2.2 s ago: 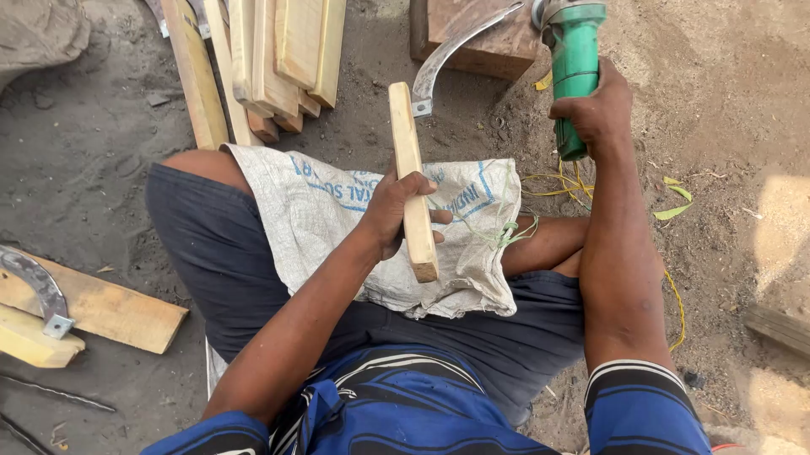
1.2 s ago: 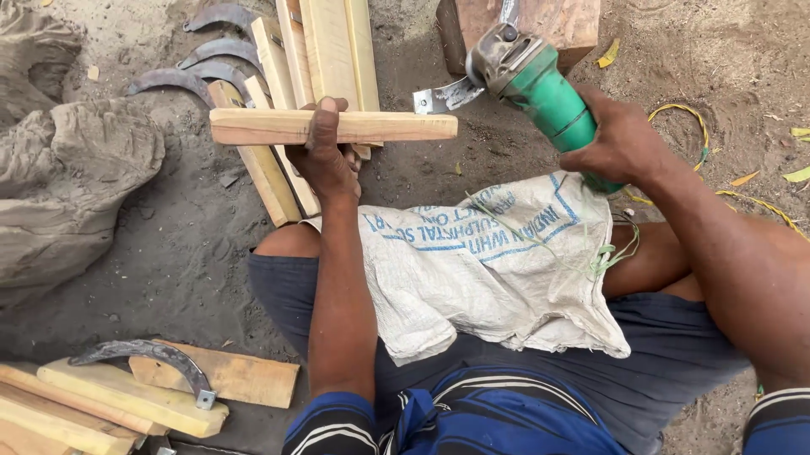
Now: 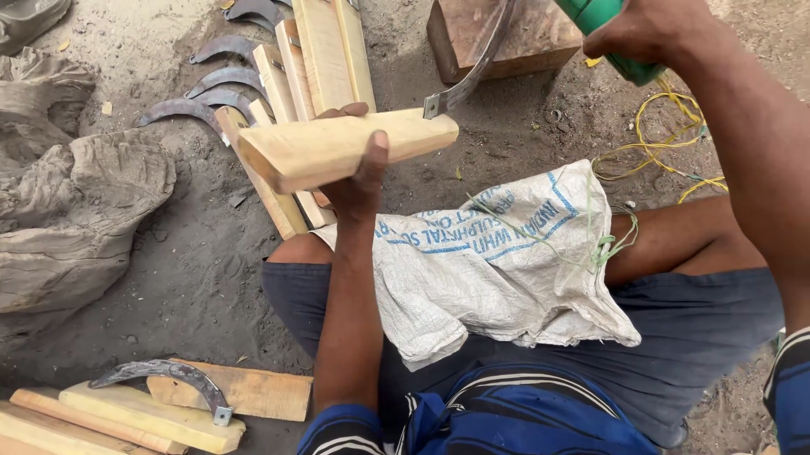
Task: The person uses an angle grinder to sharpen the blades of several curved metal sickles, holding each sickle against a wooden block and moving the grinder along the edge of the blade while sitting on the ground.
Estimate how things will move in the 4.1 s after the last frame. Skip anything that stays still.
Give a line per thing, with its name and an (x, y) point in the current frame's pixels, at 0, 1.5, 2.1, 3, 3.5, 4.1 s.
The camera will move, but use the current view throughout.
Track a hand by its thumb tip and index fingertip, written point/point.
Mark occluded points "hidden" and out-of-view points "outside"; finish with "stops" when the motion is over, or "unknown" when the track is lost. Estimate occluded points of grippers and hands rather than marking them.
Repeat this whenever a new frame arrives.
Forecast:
green angle grinder: (605, 23) (587, 35) (509, 87) outside outside outside
sickle with wooden base: (354, 145) (430, 211) (312, 132) (330, 37) outside (452, 66)
left hand: (381, 136)/(354, 112) (467, 211)/(430, 189) (298, 112)/(299, 109) (341, 3)/outside outside outside
right hand: (594, 59)/(619, 13) (586, 110)/(604, 47) (536, 142)/(527, 73) (715, 58)/outside (769, 50)/outside (780, 42)/outside

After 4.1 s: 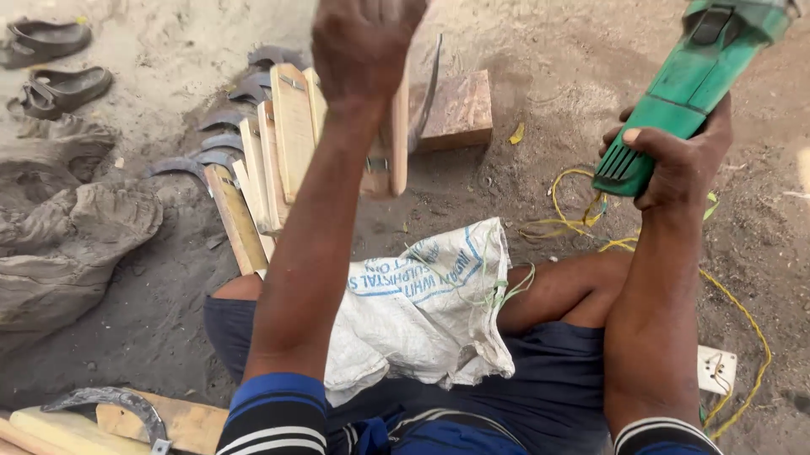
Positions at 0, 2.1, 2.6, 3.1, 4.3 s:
green angle grinder: (690, 82) hidden hidden (656, 150) (631, 94)
sickle with wooden base: (392, 133) outside hidden hidden hidden
sickle with wooden base: (294, 126) (294, 126) (294, 126) (310, 132) (368, 162)
left hand: (412, 5)/outside (242, 272)/(221, 275) (256, 173)/(243, 181) (320, 134)/(291, 130) (373, 213)/(391, 192)

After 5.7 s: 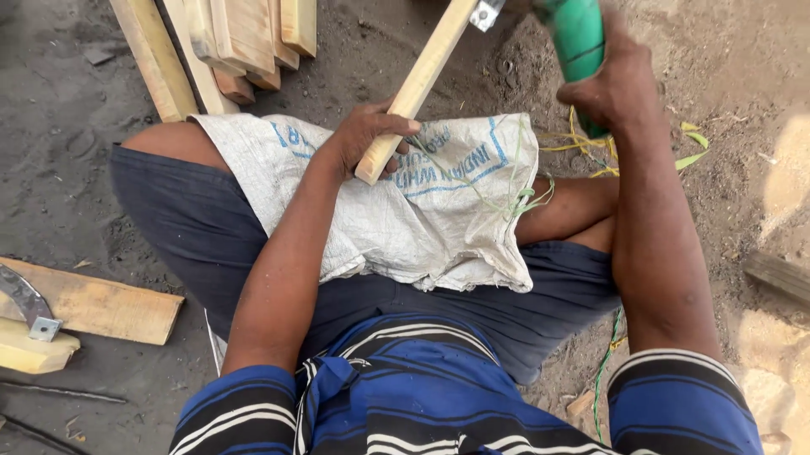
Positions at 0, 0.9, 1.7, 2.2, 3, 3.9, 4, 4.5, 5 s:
green angle grinder: (576, 35) outside outside outside outside (564, 40) (558, 31) (569, 24) (572, 1)
sickle with wooden base: (424, 76) (434, 52) (406, 51) (367, 89) (387, 76) (417, 67) (420, 56) (425, 54) (434, 50)
left hand: (414, 127)/(413, 109) (426, 105)/(425, 114) (413, 108)/(410, 133) (379, 136)/(383, 164) (414, 114)/(408, 133) (420, 77)/(417, 116) (422, 72)/(419, 112) (431, 76)/(422, 106) (439, 83)/(429, 114)
right hand: (562, 93)/(591, 17) (532, 47)/outside (504, 50)/outside (531, 56)/outside (527, 75)/(562, 3) (551, 77)/(578, 25) (553, 79)/(580, 14) (557, 66)/(585, 4) (559, 48)/outside

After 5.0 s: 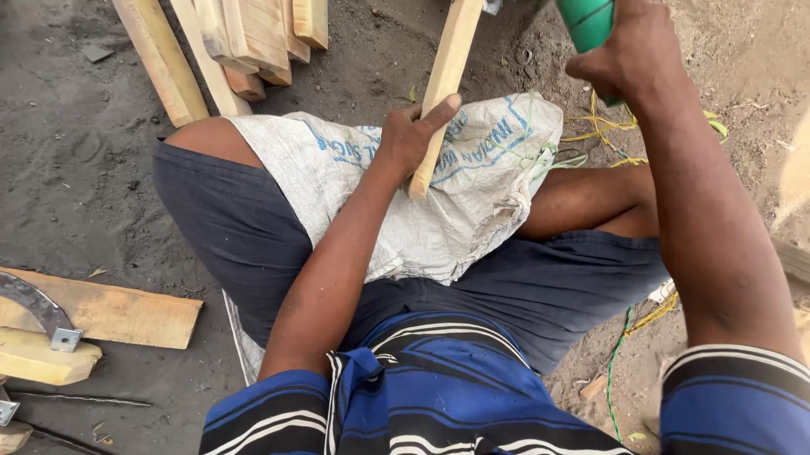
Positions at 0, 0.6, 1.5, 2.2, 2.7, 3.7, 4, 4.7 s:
green angle grinder: (586, 21) (573, 10) (587, 2) (568, 24) (574, 12) (546, 4) outside outside
sickle with wooden base: (448, 70) (446, 71) (442, 76) (436, 75) (439, 86) (429, 120) (432, 125) (446, 132)
left hand: (457, 104)/(445, 132) (455, 104)/(446, 128) (446, 102)/(440, 138) (436, 90)/(429, 131) (441, 110)/(440, 150) (451, 163)/(439, 176) (457, 184)/(439, 180) (471, 192)/(434, 185)
right hand: (574, 66)/(601, 7) (583, 62)/outside (569, 56)/outside (559, 86)/(583, 19) (558, 69)/(592, 2) (547, 79)/(578, 10) (563, 54)/outside (556, 61)/outside

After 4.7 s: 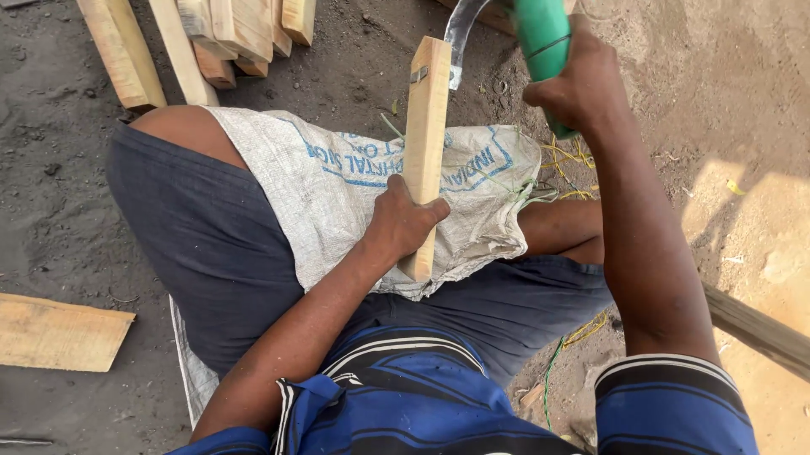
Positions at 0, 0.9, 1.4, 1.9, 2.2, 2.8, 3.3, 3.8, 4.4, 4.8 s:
green angle grinder: (543, 35) (600, 40) (551, 44) (574, 72) (555, 107) (547, 87) (532, 75) (531, 65) (542, 56) (588, 44)
sickle with wooden base: (424, 142) (419, 140) (419, 146) (427, 146) (429, 150) (423, 143) (421, 134) (423, 136) (427, 141) (407, 148)
left hand: (445, 205)/(403, 193) (441, 203)/(403, 190) (445, 197)/(409, 198) (453, 197)/(428, 197) (452, 196)/(441, 200) (442, 187)/(436, 192) (438, 182)/(428, 184) (435, 184)/(434, 195) (440, 190)/(434, 199) (428, 208)/(392, 191)
right hand: (535, 93)/(565, 30) (572, 82)/(619, 31) (537, 89)/(574, 36) (557, 85)/(582, 58) (540, 96)/(558, 78) (533, 110)/(556, 67) (533, 126)/(550, 64) (533, 127)/(551, 60) (527, 106)/(560, 52) (558, 72)/(600, 29)

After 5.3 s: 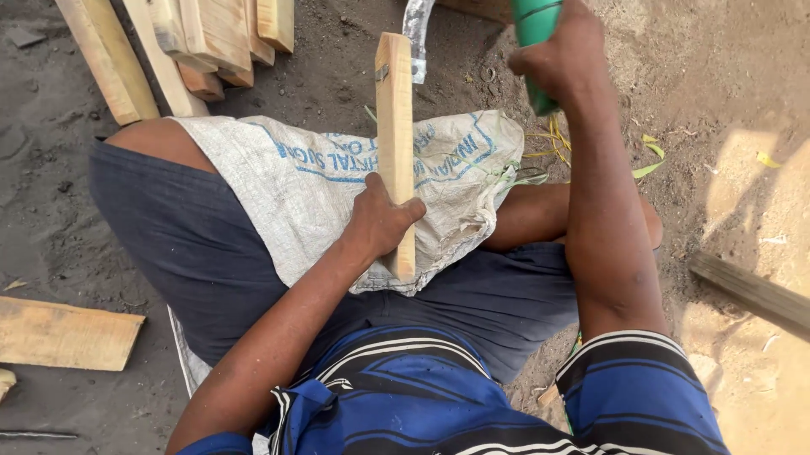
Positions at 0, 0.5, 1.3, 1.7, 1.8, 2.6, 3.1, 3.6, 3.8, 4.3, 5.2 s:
green angle grinder: (537, 25) (474, 32) (536, 33) (538, 37) (545, 37) (499, 44) (497, 25) (472, 21) (502, 6) (502, 2) outside
sickle with wooden base: (396, 139) (394, 143) (392, 144) (394, 134) (393, 131) (387, 123) (388, 132) (389, 142) (388, 146) (390, 145) outside
left hand: (421, 206)/(381, 190) (421, 204)/(384, 192) (416, 202)/(390, 197) (420, 189)/(412, 190) (418, 185)/(413, 187) (397, 170)/(398, 175) (399, 175)/(409, 203) (409, 179)/(414, 197) (408, 181)/(415, 200) (408, 186)/(413, 200) (311, 71)/outside
right hand: (519, 63)/(555, 10) (497, 93)/(517, 23) (516, 78)/(549, 24) (521, 72)/(555, 24) (519, 76)/(552, 20) (509, 113)/(518, 41) (492, 100)/(513, 44) (479, 86)/(507, 26) (484, 77)/(518, 18) (488, 80)/(519, 24) (567, 52)/(586, 15)

